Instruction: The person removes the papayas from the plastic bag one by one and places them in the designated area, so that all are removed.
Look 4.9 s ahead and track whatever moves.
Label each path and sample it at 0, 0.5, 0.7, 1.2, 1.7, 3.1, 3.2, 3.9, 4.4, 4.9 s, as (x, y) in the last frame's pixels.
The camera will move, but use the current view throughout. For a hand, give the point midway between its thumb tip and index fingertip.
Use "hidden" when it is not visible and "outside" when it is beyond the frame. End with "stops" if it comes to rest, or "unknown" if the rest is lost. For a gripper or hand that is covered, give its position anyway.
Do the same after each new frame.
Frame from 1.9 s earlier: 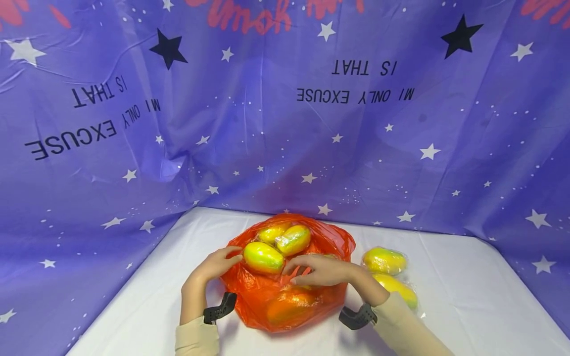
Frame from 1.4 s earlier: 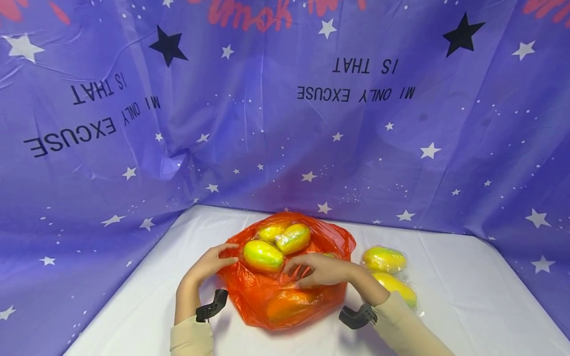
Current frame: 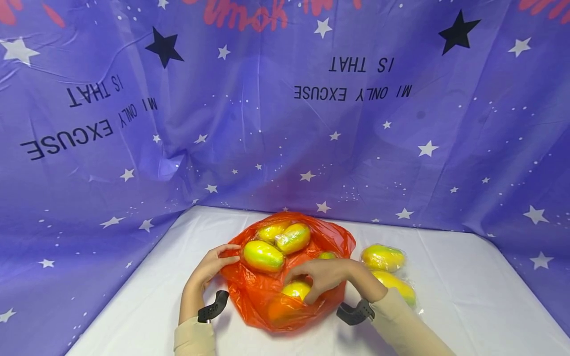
yellow-green papaya in clear wrap: (289, 299) (287, 278) (287, 272) (289, 269) (294, 265) (313, 261) (316, 261) (324, 262) (332, 262) (340, 262)
right hand: (295, 297) (290, 278) (291, 270) (293, 266) (297, 262) (318, 259) (320, 258) (329, 259) (338, 259) (346, 261)

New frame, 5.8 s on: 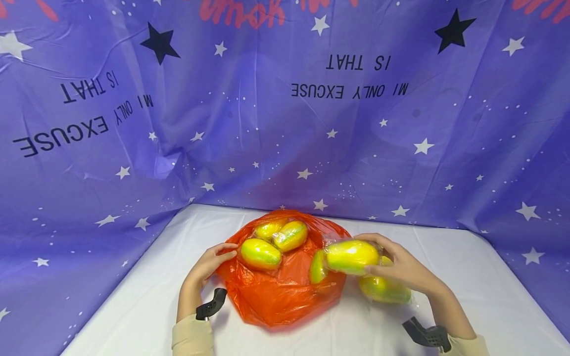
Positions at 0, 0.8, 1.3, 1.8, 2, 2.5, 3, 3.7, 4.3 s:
yellow-green papaya in clear wrap: (352, 257) (367, 256) (372, 256) (382, 253) (384, 253) (398, 247) (409, 246) (424, 245) (425, 254)
right hand: (360, 254) (374, 253) (381, 253) (389, 251) (393, 250) (407, 247) (418, 243) (434, 242) (435, 251)

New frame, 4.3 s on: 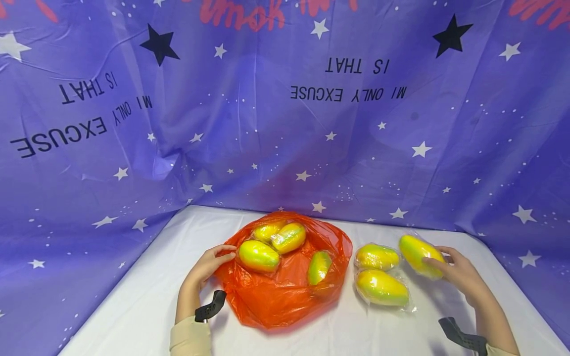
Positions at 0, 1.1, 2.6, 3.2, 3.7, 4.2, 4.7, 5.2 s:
right hand: (432, 253) (431, 260) (435, 260) (436, 252) (433, 243) (414, 238) (379, 238) (357, 233)

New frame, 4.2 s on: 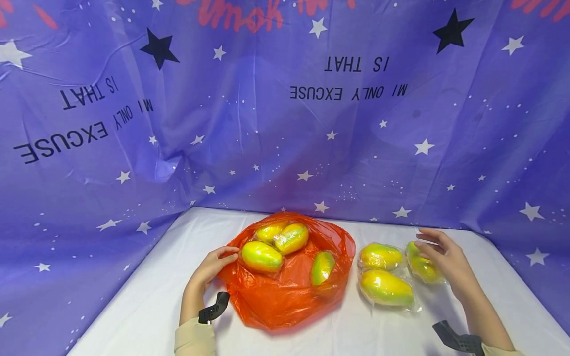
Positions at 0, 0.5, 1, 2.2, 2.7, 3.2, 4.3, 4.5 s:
right hand: (418, 237) (382, 237) (360, 232) (307, 237) (289, 244) (280, 244) (267, 247) (265, 250)

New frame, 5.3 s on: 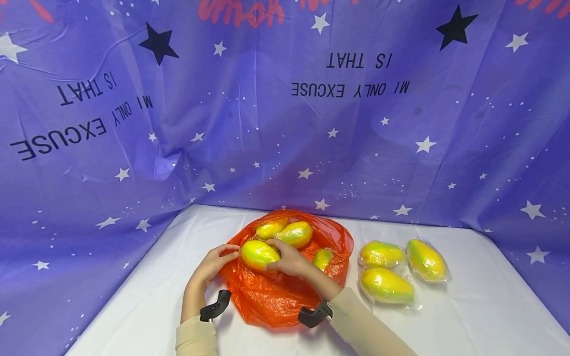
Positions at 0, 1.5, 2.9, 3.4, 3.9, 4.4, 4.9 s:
yellow-green papaya in clear wrap: (261, 256) (276, 248) (303, 250) (312, 252) (321, 254) (336, 257) (351, 261)
right hand: (262, 257) (280, 247) (309, 251) (318, 255) (328, 256) (345, 260) (362, 264)

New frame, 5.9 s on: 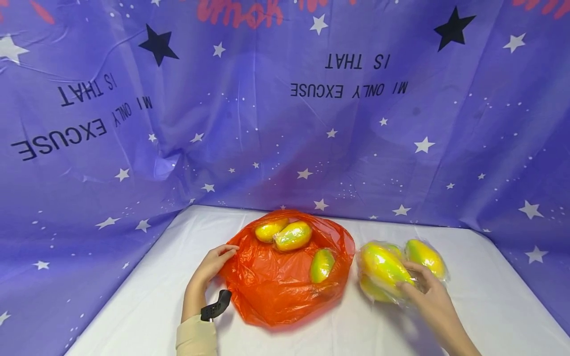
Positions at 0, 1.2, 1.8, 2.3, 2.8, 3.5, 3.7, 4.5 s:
yellow-green papaya in clear wrap: (387, 271) (436, 285) (445, 297) (446, 302) stops
right hand: (401, 272) (453, 284) (464, 301) (464, 306) (459, 307) (457, 292) (458, 282) (402, 264)

